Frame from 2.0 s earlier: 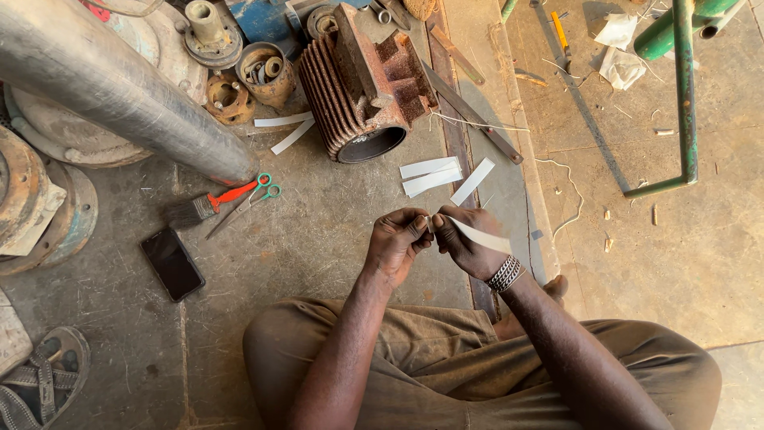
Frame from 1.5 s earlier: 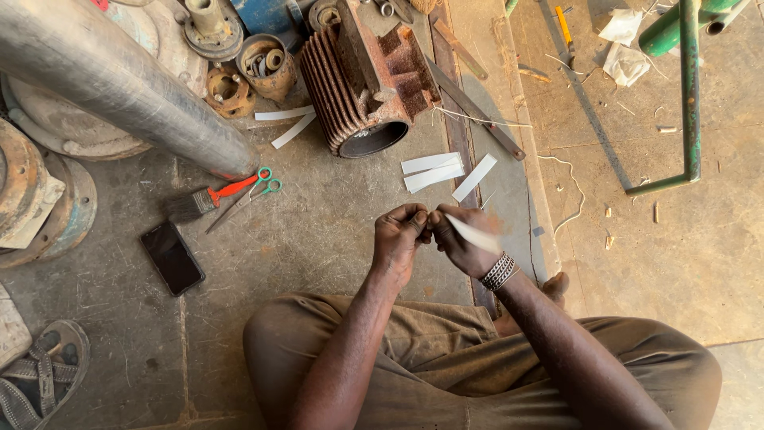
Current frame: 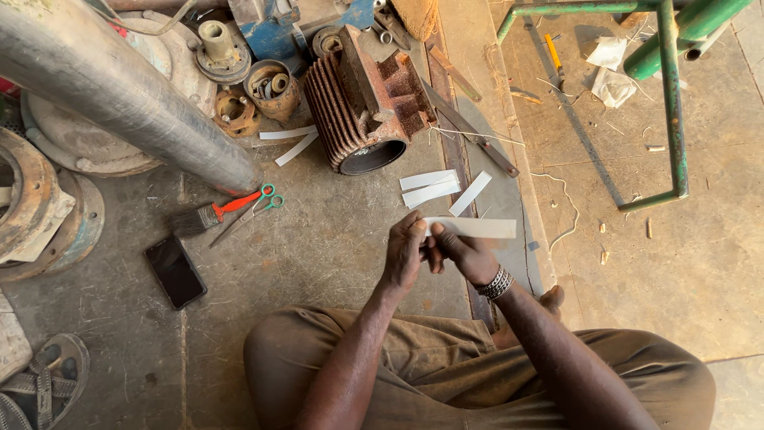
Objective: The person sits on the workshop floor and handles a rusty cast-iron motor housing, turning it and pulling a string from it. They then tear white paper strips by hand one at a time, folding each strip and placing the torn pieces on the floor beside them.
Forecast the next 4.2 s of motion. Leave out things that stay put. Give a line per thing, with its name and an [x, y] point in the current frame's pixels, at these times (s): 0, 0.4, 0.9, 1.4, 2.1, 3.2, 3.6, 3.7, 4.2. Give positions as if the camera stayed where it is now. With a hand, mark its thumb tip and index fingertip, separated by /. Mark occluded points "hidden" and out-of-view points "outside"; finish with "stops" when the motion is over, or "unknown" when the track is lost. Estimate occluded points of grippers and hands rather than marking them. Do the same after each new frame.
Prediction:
white paper strip: [469, 227] [468, 222] [464, 222] [460, 218] [453, 206] [482, 216] [481, 223] [480, 224] [475, 230]
left hand: [422, 223]/[428, 241] [426, 223]/[427, 240] [423, 223]/[434, 237] [421, 228]/[425, 238] [416, 219]/[416, 218] [432, 234]/[438, 235] stops
right hand: [439, 228]/[431, 244] [442, 227]/[432, 245] [439, 228]/[431, 244] [436, 223]/[426, 242] [468, 207]/[463, 211] [448, 233]/[443, 234] [442, 236]/[438, 238] [441, 236]/[436, 238] [440, 230]/[434, 239]

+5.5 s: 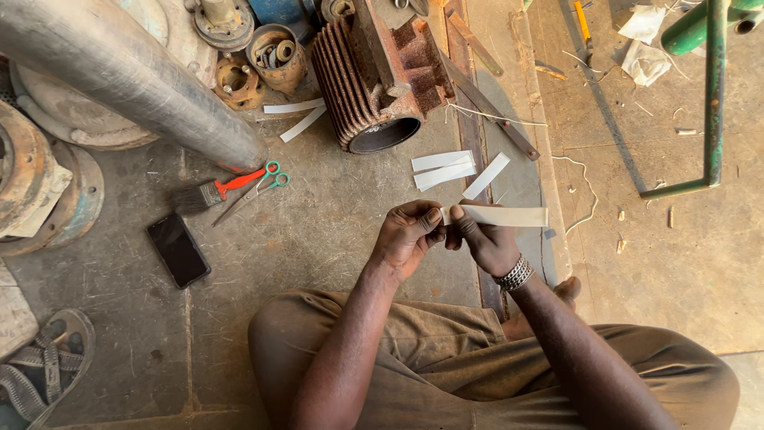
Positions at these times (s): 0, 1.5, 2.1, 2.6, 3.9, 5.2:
white paper strip: [495, 216] [488, 209] [487, 207] [486, 207] [414, 157] [416, 153]
white paper strip: [486, 176] [486, 176] [486, 176] [486, 176] hidden [448, 221]
long rusty hacksaw blade: [488, 110] [488, 110] [488, 110] [488, 110] [488, 110] [499, 137]
left hand: [437, 214]/[440, 211] [432, 206]/[444, 225] [436, 208]/[446, 228] [437, 208]/[443, 227] [411, 193]/[408, 210] [429, 227]/[419, 202]
right hand: [455, 210]/[448, 228] [460, 214]/[448, 235] [462, 212]/[448, 234] [461, 211]/[447, 232] [469, 155]/[487, 128] [527, 185]/[528, 155]

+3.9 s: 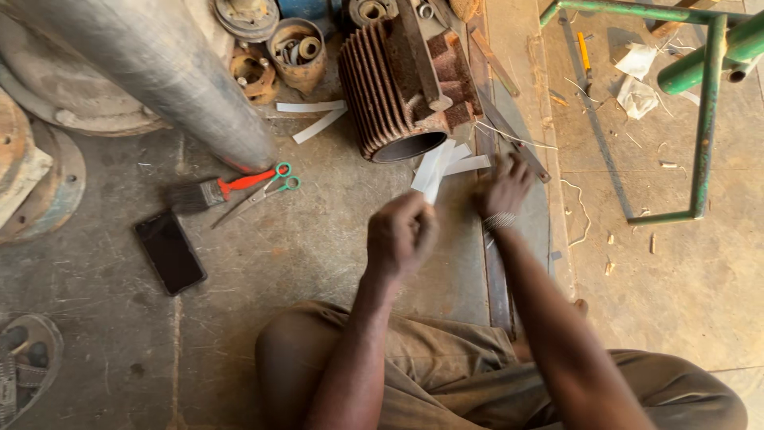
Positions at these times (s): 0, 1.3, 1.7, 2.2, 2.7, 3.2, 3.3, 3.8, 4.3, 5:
white paper strip: hidden [452, 233] [444, 234] [409, 199] [429, 205] [419, 206] [420, 207] [421, 208] [424, 213] [426, 212]
long rusty hacksaw blade: [511, 135] [518, 158] [517, 167] [619, 231] [550, 232] [558, 248] [556, 248] [560, 250] [568, 240] [563, 241]
left hand: [431, 208]/[425, 225] [431, 240]/[423, 214] [459, 277]/[454, 240] [456, 248]/[434, 204] [468, 259]/[456, 215] [463, 256]/[450, 218] [463, 255]/[450, 218] [463, 258]/[450, 221] [473, 277]/[452, 223] [478, 279]/[453, 221]
right hand: [476, 171]/[496, 146] [530, 205]/[534, 176] [525, 204]/[527, 185] [576, 211]/[565, 204] [499, 206]/[484, 188] [463, 215]/[471, 211] [464, 213]/[471, 209] [464, 213]/[466, 211] [470, 223]/[463, 220] [467, 211]/[468, 209]

